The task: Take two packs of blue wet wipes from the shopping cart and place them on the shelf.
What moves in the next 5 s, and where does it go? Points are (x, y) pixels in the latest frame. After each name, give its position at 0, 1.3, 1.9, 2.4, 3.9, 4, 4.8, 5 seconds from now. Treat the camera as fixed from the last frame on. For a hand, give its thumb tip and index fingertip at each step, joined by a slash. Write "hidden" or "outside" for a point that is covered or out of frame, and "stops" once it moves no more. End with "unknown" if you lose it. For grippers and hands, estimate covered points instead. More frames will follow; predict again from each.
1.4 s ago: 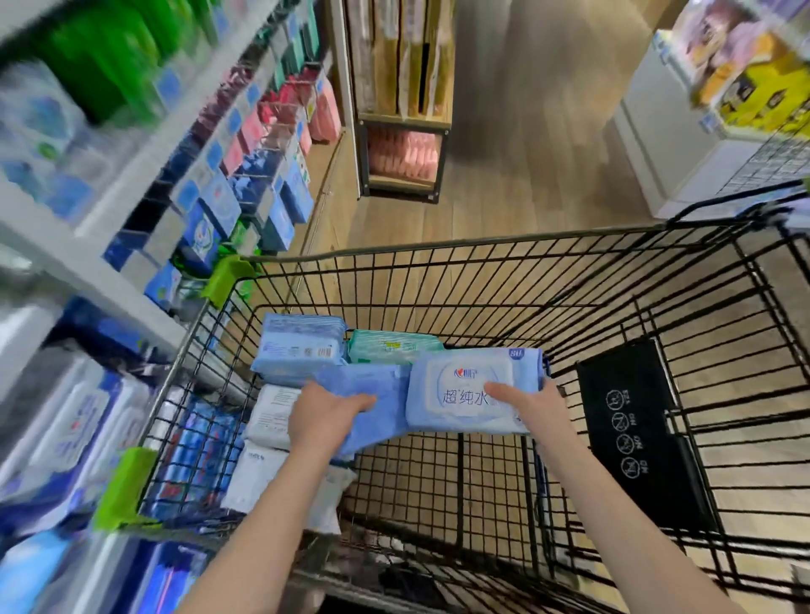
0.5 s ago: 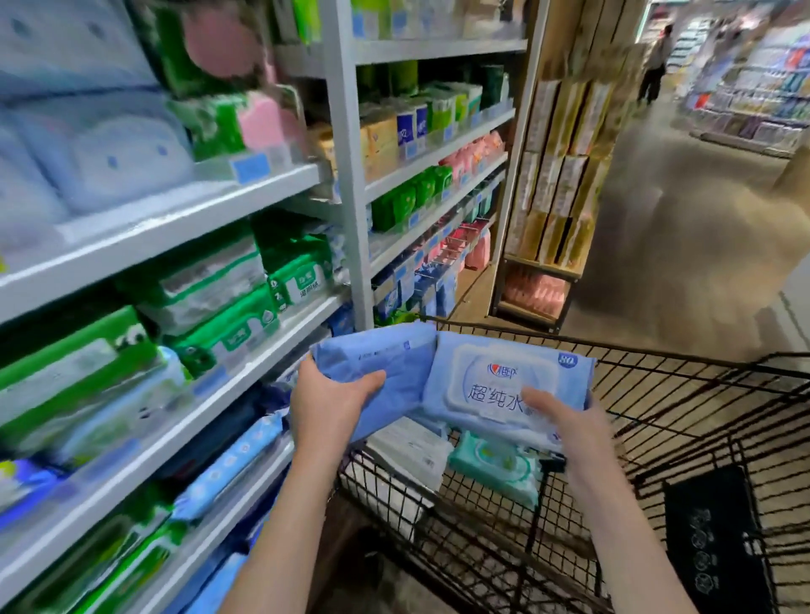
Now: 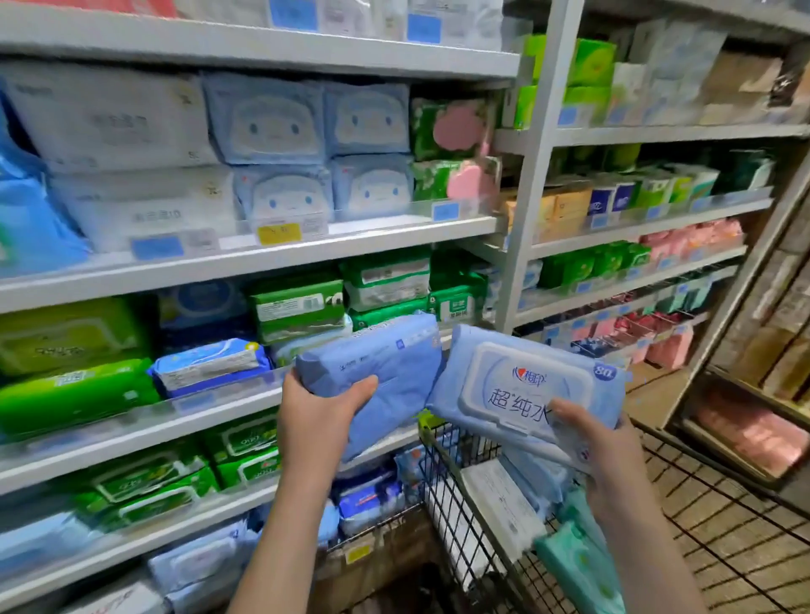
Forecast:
blue wet wipes pack with white lid: (528, 396) outside outside outside outside outside outside outside
blue wet wipes pack: (373, 380) outside outside hidden outside outside outside outside
left hand: (376, 379)/(330, 365) outside outside unknown
right hand: (544, 406)/(562, 387) outside outside outside outside outside/(17, 377) outside outside

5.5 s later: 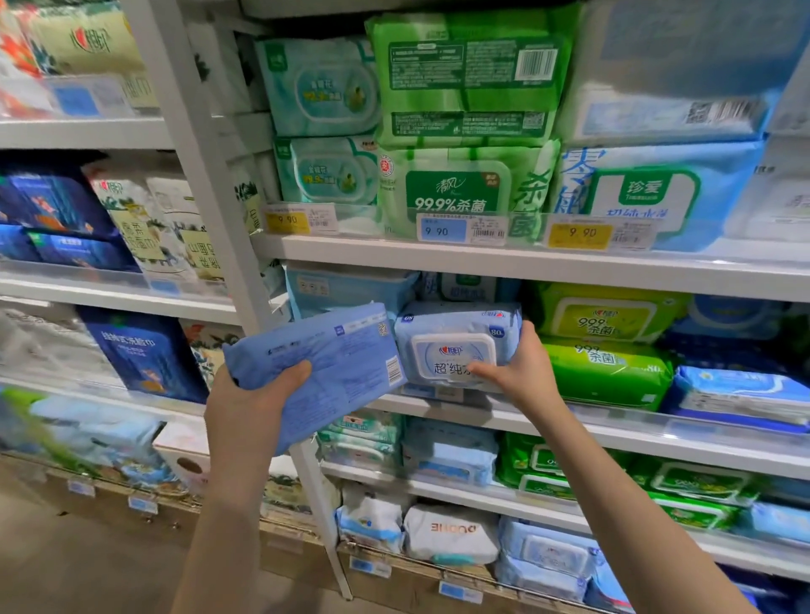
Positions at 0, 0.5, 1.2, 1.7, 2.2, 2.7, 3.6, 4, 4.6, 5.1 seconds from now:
blue wet wipes pack: (316, 370) (331, 375) (330, 387) (325, 379) (329, 381) (343, 377) (330, 375) (328, 380) stops
left hand: (313, 356)/(271, 343) (317, 369)/(283, 353) (314, 377)/(280, 360) (308, 372)/(277, 356) (315, 374)/(288, 358) (328, 371)/(299, 352) (316, 369)/(286, 350) (312, 375)/(286, 351) stops
right hand: (464, 365)/(498, 330) (469, 389)/(491, 329) (474, 382)/(494, 341) (446, 371)/(469, 336) (454, 374)/(458, 318) (465, 382)/(467, 329) (461, 377)/(464, 328) (463, 372)/(461, 330) (434, 365)/(447, 320) (437, 364)/(450, 315)

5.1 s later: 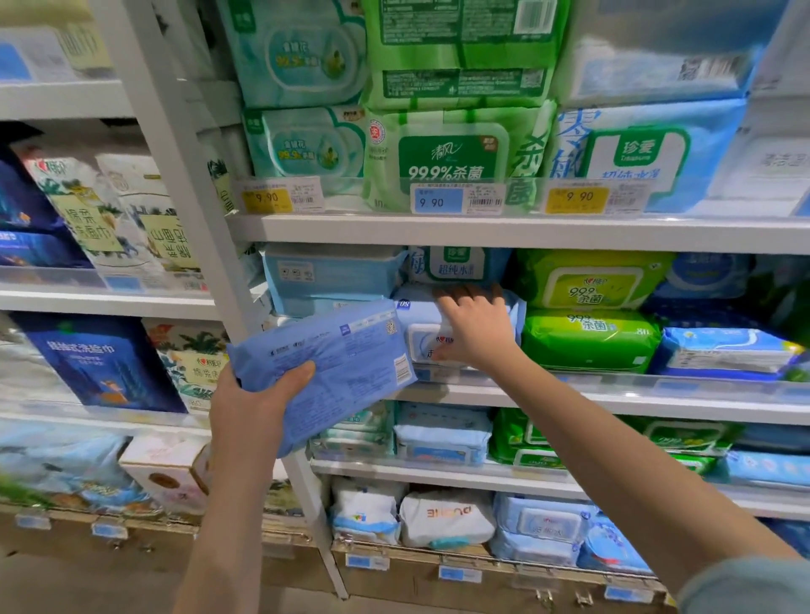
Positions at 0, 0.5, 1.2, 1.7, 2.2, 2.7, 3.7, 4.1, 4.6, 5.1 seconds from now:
blue wet wipes pack with white lid: (456, 328) (480, 329) (451, 350) (451, 350) (451, 350) (451, 350) (449, 342) (454, 338) stops
blue wet wipes pack: (325, 370) (381, 350) (468, 297) (462, 282) (462, 282) (462, 277) (455, 278) stops
left hand: (312, 363)/(275, 343) (368, 349)/(331, 317) (434, 307)/(419, 254) (428, 294)/(412, 261) (442, 280)/(410, 281) (440, 273)/(408, 276) (432, 342)/(402, 309) (438, 367)/(415, 324) (437, 359)/(417, 320) (436, 360)/(416, 318)
right hand: (432, 346)/(441, 295) (483, 328)/(473, 325) (499, 328)/(517, 295) (489, 307)/(517, 267) (490, 300)/(515, 280) (487, 287)/(522, 291) (470, 340)/(508, 299) (476, 344)/(510, 303) (476, 351)/(514, 303) (474, 356)/(514, 304)

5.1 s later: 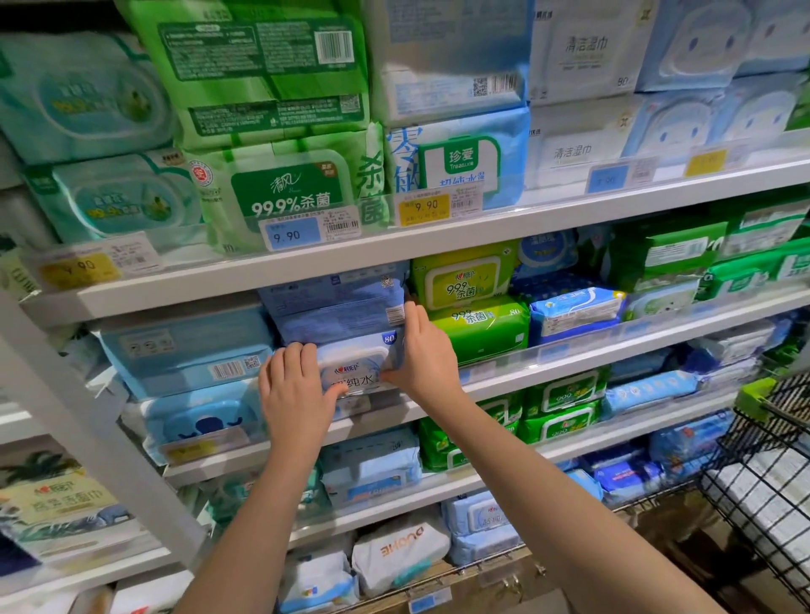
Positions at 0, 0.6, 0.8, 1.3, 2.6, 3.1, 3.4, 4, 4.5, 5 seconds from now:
left hand: (342, 393)/(308, 357) (343, 397)/(309, 365) (342, 401)/(309, 368) (344, 396)/(312, 370) (328, 368)/(302, 345) (340, 384)/(321, 363) stops
right hand: (378, 378)/(401, 316) (375, 380)/(398, 317) (377, 375)/(397, 320) (381, 372)/(399, 319) (378, 370)/(394, 325) (399, 368)/(409, 345) (395, 363)/(406, 355) (411, 392)/(415, 353) (405, 379)/(415, 333) (403, 381)/(421, 337)

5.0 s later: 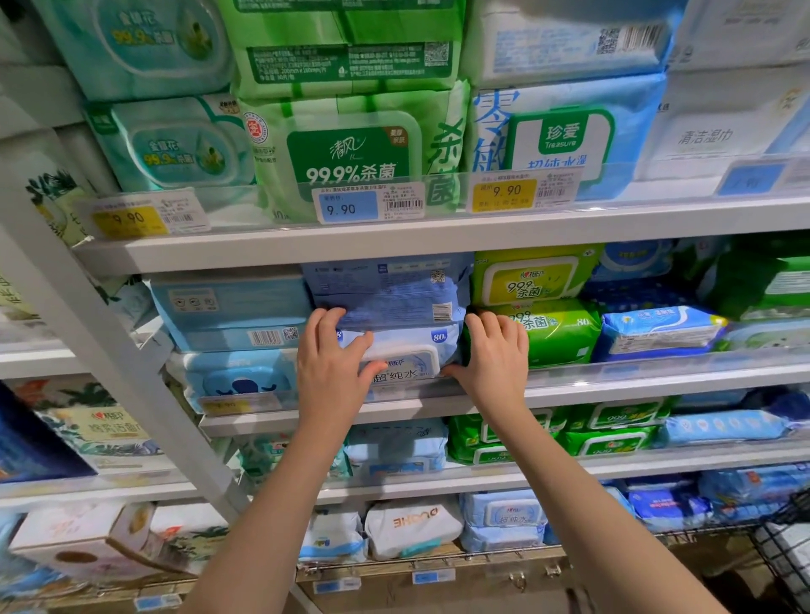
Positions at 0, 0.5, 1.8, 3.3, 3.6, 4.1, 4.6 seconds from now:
blue wet wipes pack with white lid: (401, 357) (401, 355) (394, 362) (387, 368) stops
left hand: (379, 368)/(362, 344) (378, 368)/(362, 347) (353, 371)/(346, 348) (340, 319)/(326, 296) (338, 320)/(318, 292) (345, 323)/(308, 292) (356, 337)/(319, 308)
right hand: (443, 375)/(470, 332) (430, 336)/(461, 327) (432, 308)/(451, 321) (431, 336)/(450, 336) (428, 324)/(450, 333) (429, 294)/(450, 311) (437, 332)/(439, 305)

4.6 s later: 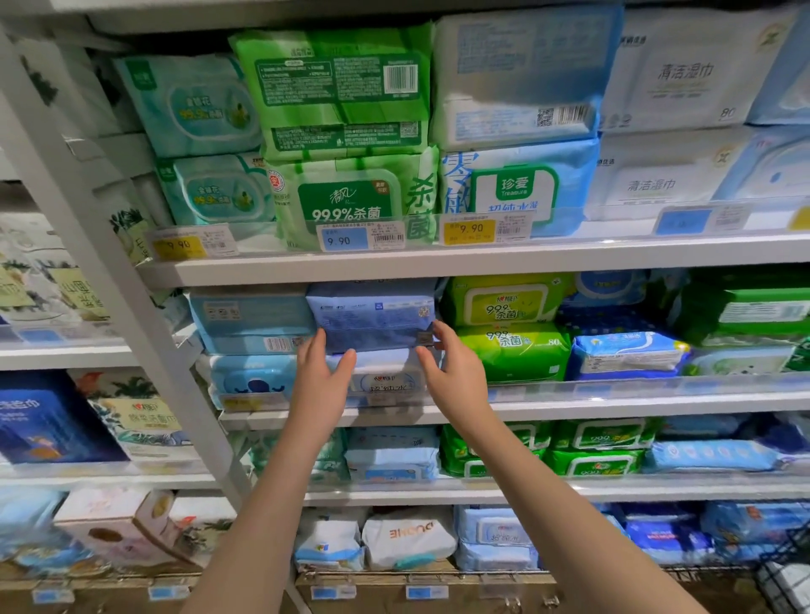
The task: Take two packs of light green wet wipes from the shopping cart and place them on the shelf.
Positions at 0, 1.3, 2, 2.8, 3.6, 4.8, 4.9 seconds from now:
left hand: (350, 346)/(323, 321) outside outside outside outside outside outside
right hand: (419, 344)/(424, 322) outside outside outside outside outside outside

